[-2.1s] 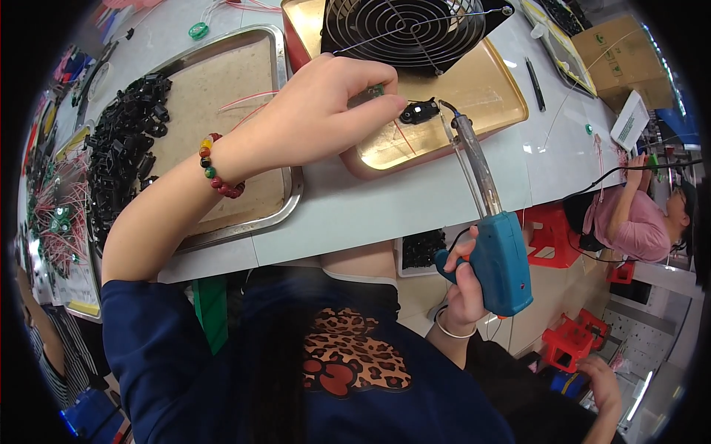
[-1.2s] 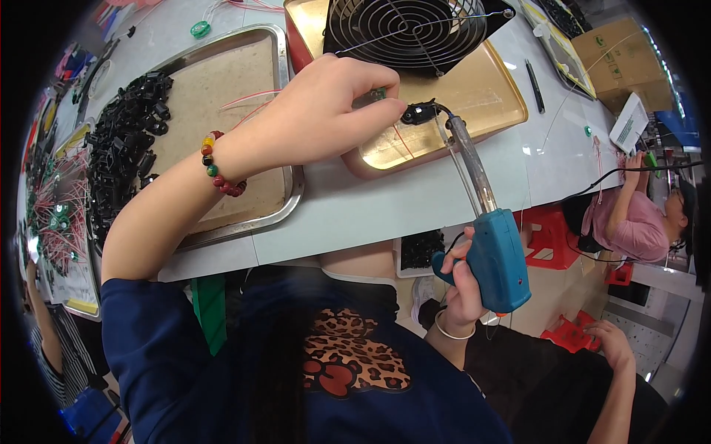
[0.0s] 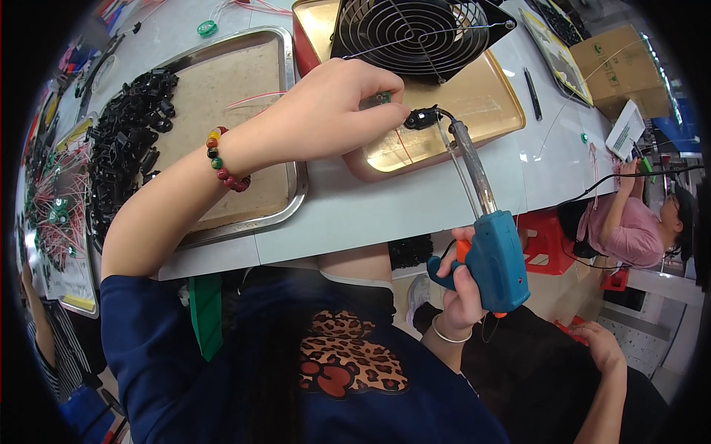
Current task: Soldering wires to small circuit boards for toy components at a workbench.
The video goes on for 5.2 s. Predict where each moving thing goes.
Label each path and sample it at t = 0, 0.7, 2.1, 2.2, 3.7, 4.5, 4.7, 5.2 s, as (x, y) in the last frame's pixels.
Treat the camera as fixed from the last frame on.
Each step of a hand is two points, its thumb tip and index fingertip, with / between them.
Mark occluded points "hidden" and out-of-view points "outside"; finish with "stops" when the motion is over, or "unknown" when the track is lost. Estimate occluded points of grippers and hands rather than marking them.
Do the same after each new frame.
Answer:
teal soldering gun: (495, 249) (502, 254) (490, 263) (490, 262) (488, 256) (498, 258) (500, 258) (482, 255)
small green circuit board with wires: (382, 99) (382, 98) (387, 106) (384, 104) hidden hidden hidden (382, 84)
left hand: (401, 112)/(376, 116) (404, 112)/(377, 115) (371, 126)/(382, 113) (366, 123)/(375, 111) (376, 107)/(376, 102) (384, 110)/(377, 106) (384, 109)/(377, 105) (382, 95)/(380, 66)
right hand: (460, 270)/(479, 224) (468, 273)/(479, 229) (454, 277)/(474, 244) (453, 277)/(473, 243) (449, 271)/(471, 238) (460, 278)/(477, 230) (461, 277)/(478, 229) (446, 270)/(459, 242)

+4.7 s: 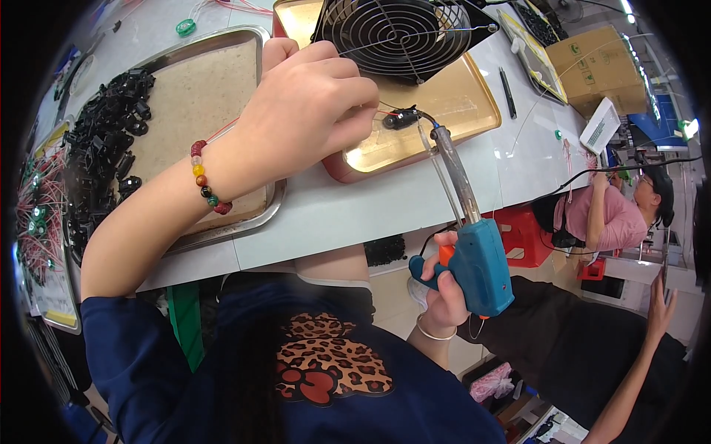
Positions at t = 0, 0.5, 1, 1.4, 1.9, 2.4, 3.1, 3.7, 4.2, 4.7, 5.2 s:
teal soldering gun: (480, 254) (462, 252) (455, 253) (496, 255) (501, 254) (501, 262) (496, 268) stops
small green circuit board with wires: hidden (364, 84) (352, 112) (94, 99) hidden hidden hidden hidden hidden hidden hidden
black plastic toy component: (401, 118) (401, 118) (401, 118) (387, 106) hidden hidden hidden hidden hidden hidden hidden
black plastic toy component: hidden hidden hidden hidden (133, 159) (133, 159) (198, 140) (374, 125) (402, 118) stops
black plastic toy component: hidden hidden hidden hidden hidden hidden hidden hidden hidden (195, 153) (212, 157)
left hand: (364, 109)/(357, 106) (363, 95)/(362, 66) (352, 118)/(330, 95) (357, 88)/(353, 67) unknown
right hand: (443, 274)/(457, 227) (427, 268)/(438, 240) (427, 272)/(438, 244) (465, 276)/(476, 236) (472, 271)/(484, 234) (471, 275)/(483, 237) (463, 279)/(479, 242) stops

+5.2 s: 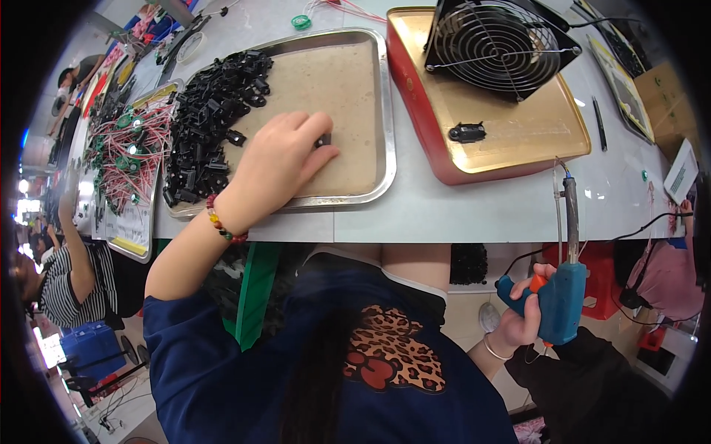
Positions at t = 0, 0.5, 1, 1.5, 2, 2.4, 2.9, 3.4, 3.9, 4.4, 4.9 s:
black plastic toy component: (322, 141) (489, 130) (473, 130) (460, 131) stops
small green circuit board with wires: (330, 2) (330, 2) (330, 2) (330, 2) (329, 12) outside (342, 150) (334, 148) (310, 143) (318, 145) (412, 90)
left hand: (327, 143)/(322, 131) (494, 132)/(496, 120) (479, 119)/(473, 111) (299, 23)/(289, 18) outside/(276, 4) outside (277, 160)/(269, 144) (331, 155)/(331, 139) (304, 148)/(316, 143) (325, 161)/(319, 155) (441, 108)/(427, 113)

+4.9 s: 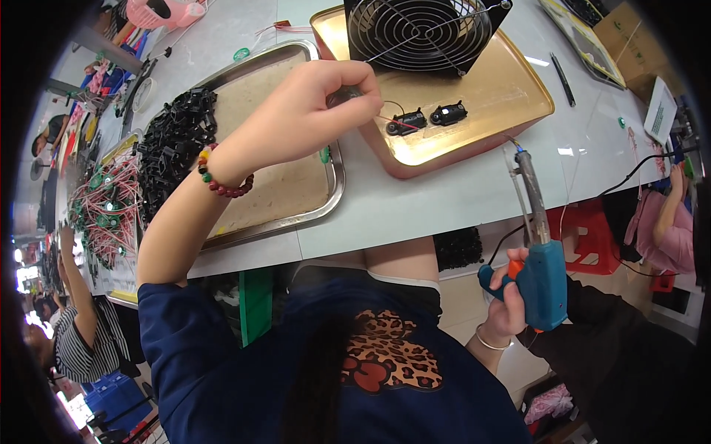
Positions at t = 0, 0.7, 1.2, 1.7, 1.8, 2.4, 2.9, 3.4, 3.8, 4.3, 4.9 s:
teal soldering gun: (544, 274) (522, 265) (523, 265) (514, 267) (515, 267) (518, 266) (527, 265) stops
small green circuit board with wires: (345, 94) (362, 104) (370, 105) (372, 105) (372, 104) (377, 103) (376, 102) (378, 101) (380, 80) (374, 79) (379, 82)
left hand: (375, 106)/(364, 114) (394, 107)/(383, 122) (400, 110)/(384, 123) (400, 112)/(384, 120) (401, 111)/(385, 120) (406, 113)/(391, 122) (406, 112)/(388, 121) (393, 104)/(398, 83) (374, 122)/(387, 110) (377, 120)/(389, 109) (376, 118)/(383, 105)
right hand: (509, 288)/(527, 245) (485, 275)/(492, 245) (481, 267)/(489, 255) (470, 274)/(479, 262) (472, 275)/(481, 258) (478, 282)/(489, 236) (484, 281)/(496, 234) (490, 284)/(502, 235) (492, 285)/(502, 238) (487, 275)/(489, 257) (488, 270)/(494, 256)

